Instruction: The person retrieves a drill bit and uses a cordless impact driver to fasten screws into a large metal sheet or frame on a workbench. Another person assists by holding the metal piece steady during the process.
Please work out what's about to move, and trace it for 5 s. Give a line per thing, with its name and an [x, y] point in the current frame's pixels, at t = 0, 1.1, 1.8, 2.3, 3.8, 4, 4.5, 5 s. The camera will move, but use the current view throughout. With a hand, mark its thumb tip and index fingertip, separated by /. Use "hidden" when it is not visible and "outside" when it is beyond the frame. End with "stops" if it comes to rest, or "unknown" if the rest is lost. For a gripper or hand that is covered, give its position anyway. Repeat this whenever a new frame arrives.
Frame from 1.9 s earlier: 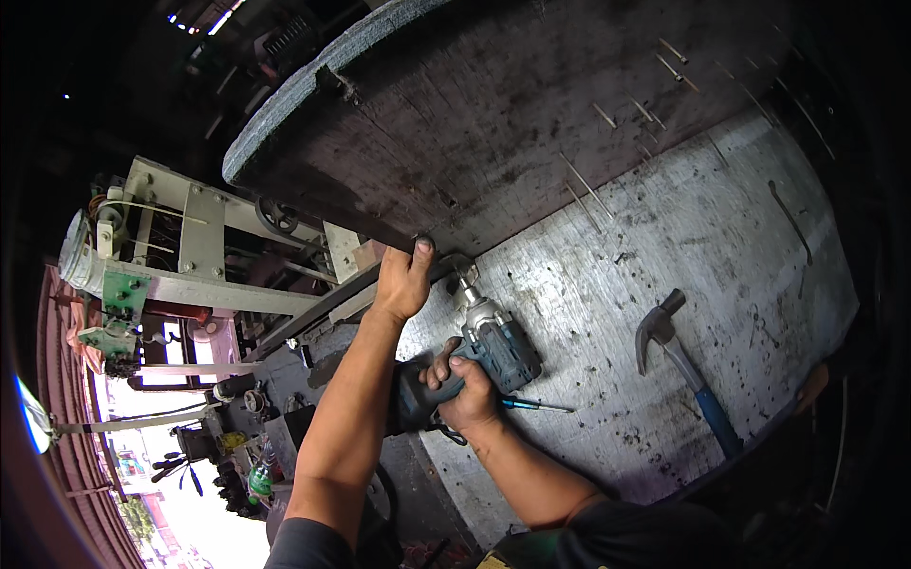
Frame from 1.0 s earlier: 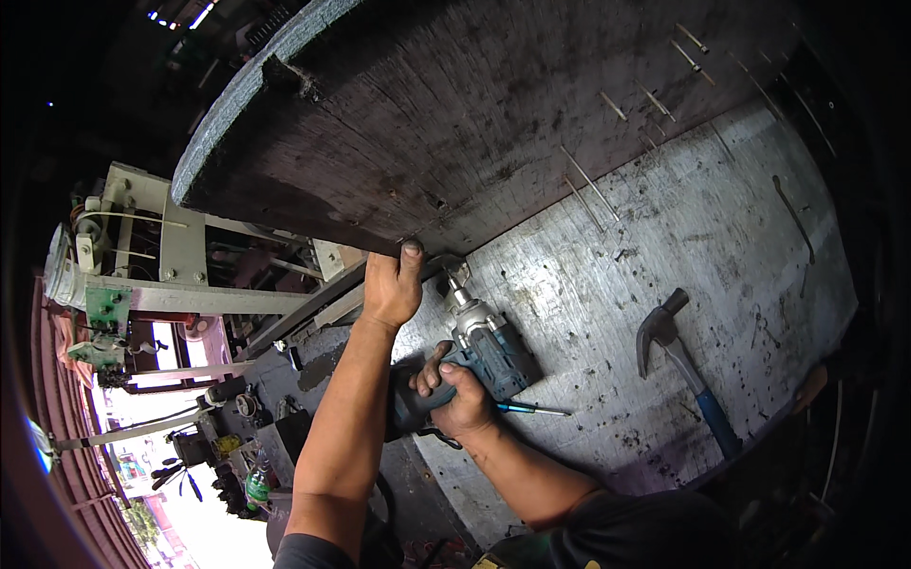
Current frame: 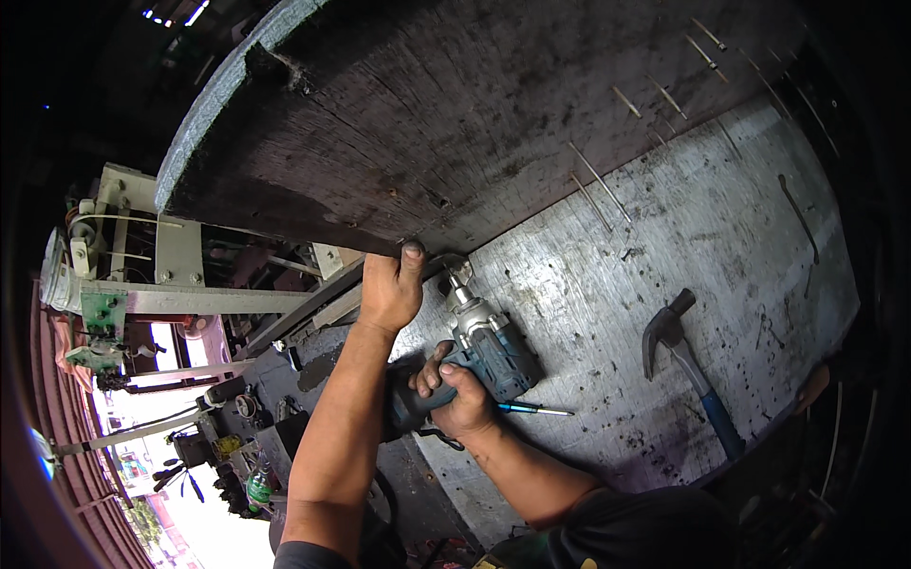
cordless impact driver: [475, 367] [475, 370] [475, 365] [475, 365] [465, 345] [479, 365] [672, 447] [666, 449]
left hand: [417, 243]/[407, 223] [420, 246]/[407, 230] [420, 243]/[405, 226] [420, 244]/[406, 225] [430, 251]/[413, 227] [435, 258]/[414, 230] [474, 299]/[396, 240] [468, 298]/[400, 234]
right hand: [444, 369]/[437, 355] [443, 371]/[435, 357] [443, 367]/[434, 352] [443, 365]/[434, 350] [432, 348]/[422, 327] [445, 377]/[436, 344] [628, 529]/[618, 467] [610, 520]/[614, 506]

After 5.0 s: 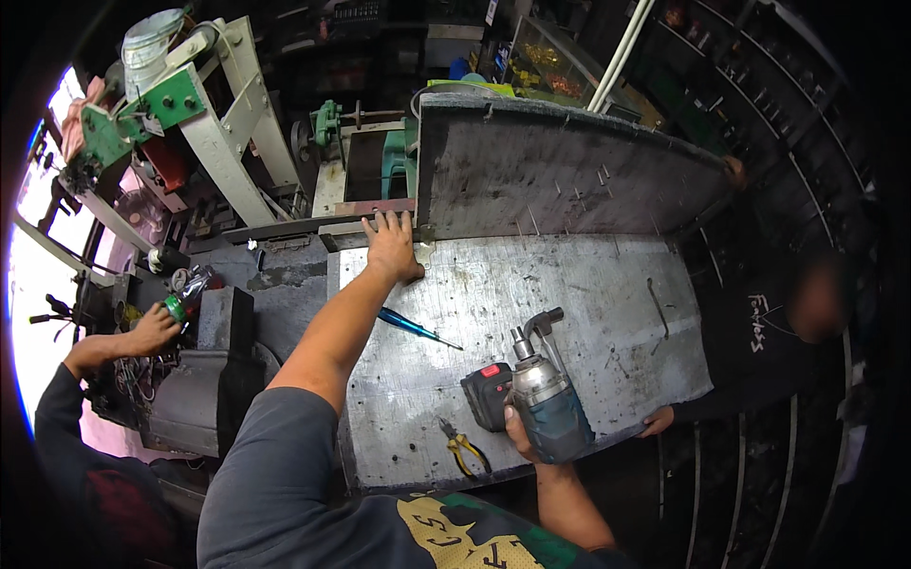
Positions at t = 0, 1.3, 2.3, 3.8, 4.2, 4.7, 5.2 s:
cordless impact driver: [534, 403] [526, 432] [520, 373] [408, 295] stops
blue-handled claw hammer: [549, 346] [479, 307] [532, 317] stops
left hand: [420, 270]/[403, 210] [362, 252]/[348, 235] [362, 251]/[348, 232] [369, 231]/[342, 238] [369, 232]/[341, 239] [368, 235]/[337, 241] [368, 233]/[343, 236]
right hand: [499, 412]/[503, 397] [471, 293]/[465, 297] [494, 373]/[499, 355] [418, 279]/[408, 269] [414, 277]/[406, 269] [404, 275]/[399, 270] [409, 283]/[403, 268]

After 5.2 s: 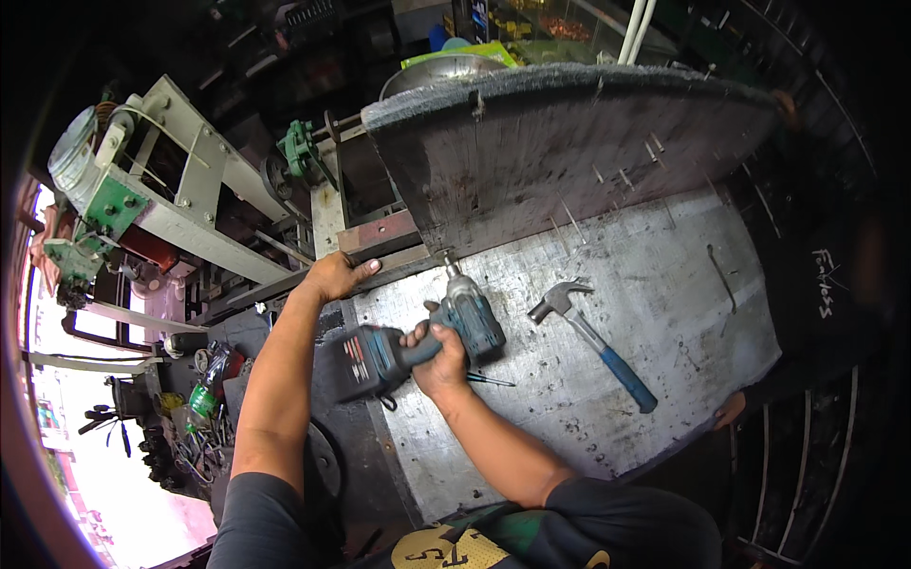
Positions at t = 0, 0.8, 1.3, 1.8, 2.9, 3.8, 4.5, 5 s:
cordless impact driver: [438, 336] [665, 428] [661, 425] [658, 416] [652, 411] [753, 477] [676, 517] [614, 507]
small metal screw: hidden hidden hidden hidden hidden hidden [628, 488] [547, 531]
left hand: [378, 267]/[353, 272] [393, 292]/[365, 244] [452, 291]/[406, 237] [443, 292]/[406, 234] [439, 508]/[434, 492] [594, 465]/[596, 448] [634, 495]/[634, 483] [537, 537]/[544, 517]
right hand: [437, 326]/[427, 305] [646, 448]/[659, 409] [640, 445]/[645, 429] [638, 438]/[640, 422] [636, 435]/[636, 425] [733, 509]/[745, 484] [664, 549]/[674, 536] [606, 547]/[600, 538]

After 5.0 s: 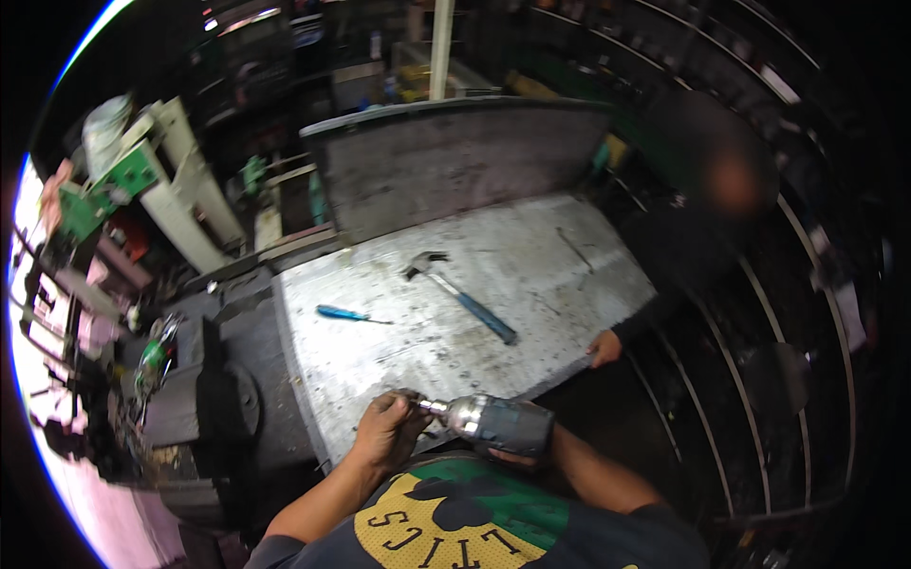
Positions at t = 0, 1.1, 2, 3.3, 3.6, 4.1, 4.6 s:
cordless impact driver: [498, 424] [392, 259] [391, 247] [387, 245] [386, 246] [391, 240] [385, 245]
small metal screw: [414, 401] [360, 263] [367, 265] hidden [351, 265] stops
left hand: [402, 397]/[412, 394] [358, 262]/[369, 253] [366, 261]/[373, 255] [358, 258]/[370, 261] [317, 253]/[303, 243] [320, 258]/[305, 257] [318, 258]/[305, 257]
right hand: [492, 449]/[478, 430] [380, 272]/[382, 269] [388, 258]/[387, 258] [383, 258]/[385, 260] [381, 259]/[383, 259] [388, 255]/[390, 257] [380, 259]/[384, 260]

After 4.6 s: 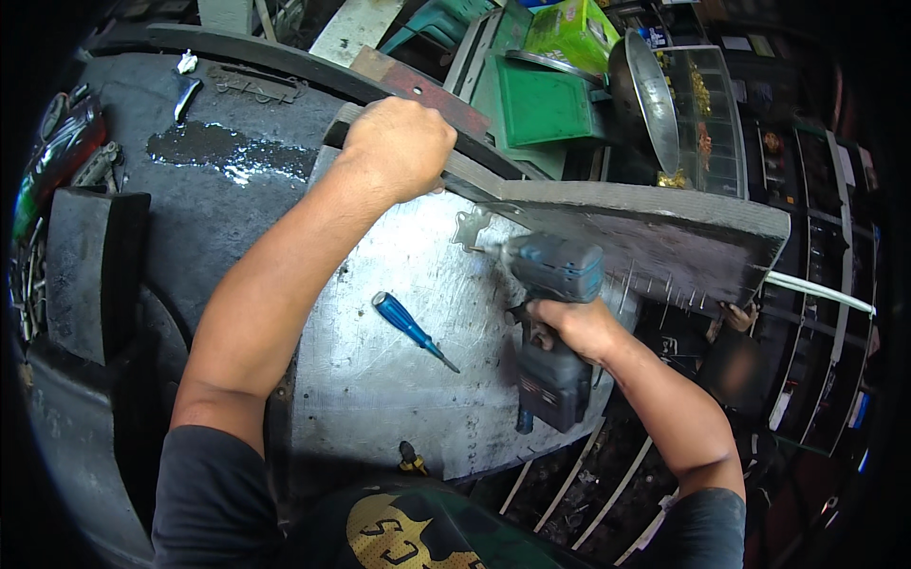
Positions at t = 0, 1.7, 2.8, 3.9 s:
left hand: [433, 183]/[410, 152] [474, 256]/[469, 250] [427, 181]/[407, 147] [419, 158]/[406, 145]

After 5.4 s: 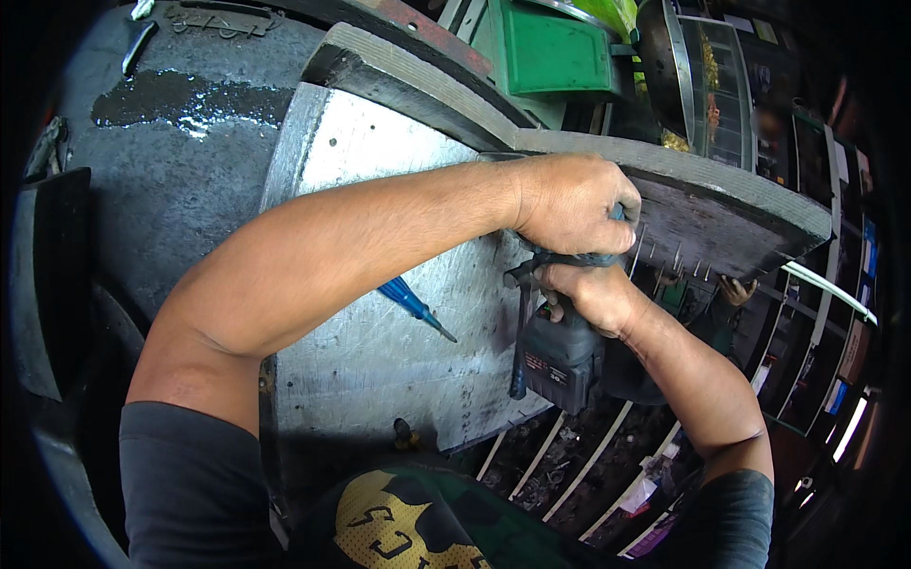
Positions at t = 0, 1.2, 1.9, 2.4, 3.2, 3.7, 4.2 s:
cordless impact driver: [565, 299] [565, 301] [558, 267] [558, 264] [559, 266] [555, 263] [549, 260]
left hand: [621, 245]/[616, 228] [615, 239]/[611, 221] [536, 106]/[479, 47] [436, 116]/[390, 77] [443, 117]/[396, 82] [434, 111]/[403, 81] [439, 105]/[416, 73]
right hand: [541, 278]/[543, 287] [533, 276]/[536, 281] [534, 274]/[530, 274] [535, 274]/[532, 270] [535, 275]/[540, 283] [536, 274]/[539, 280] [530, 274]/[531, 276]

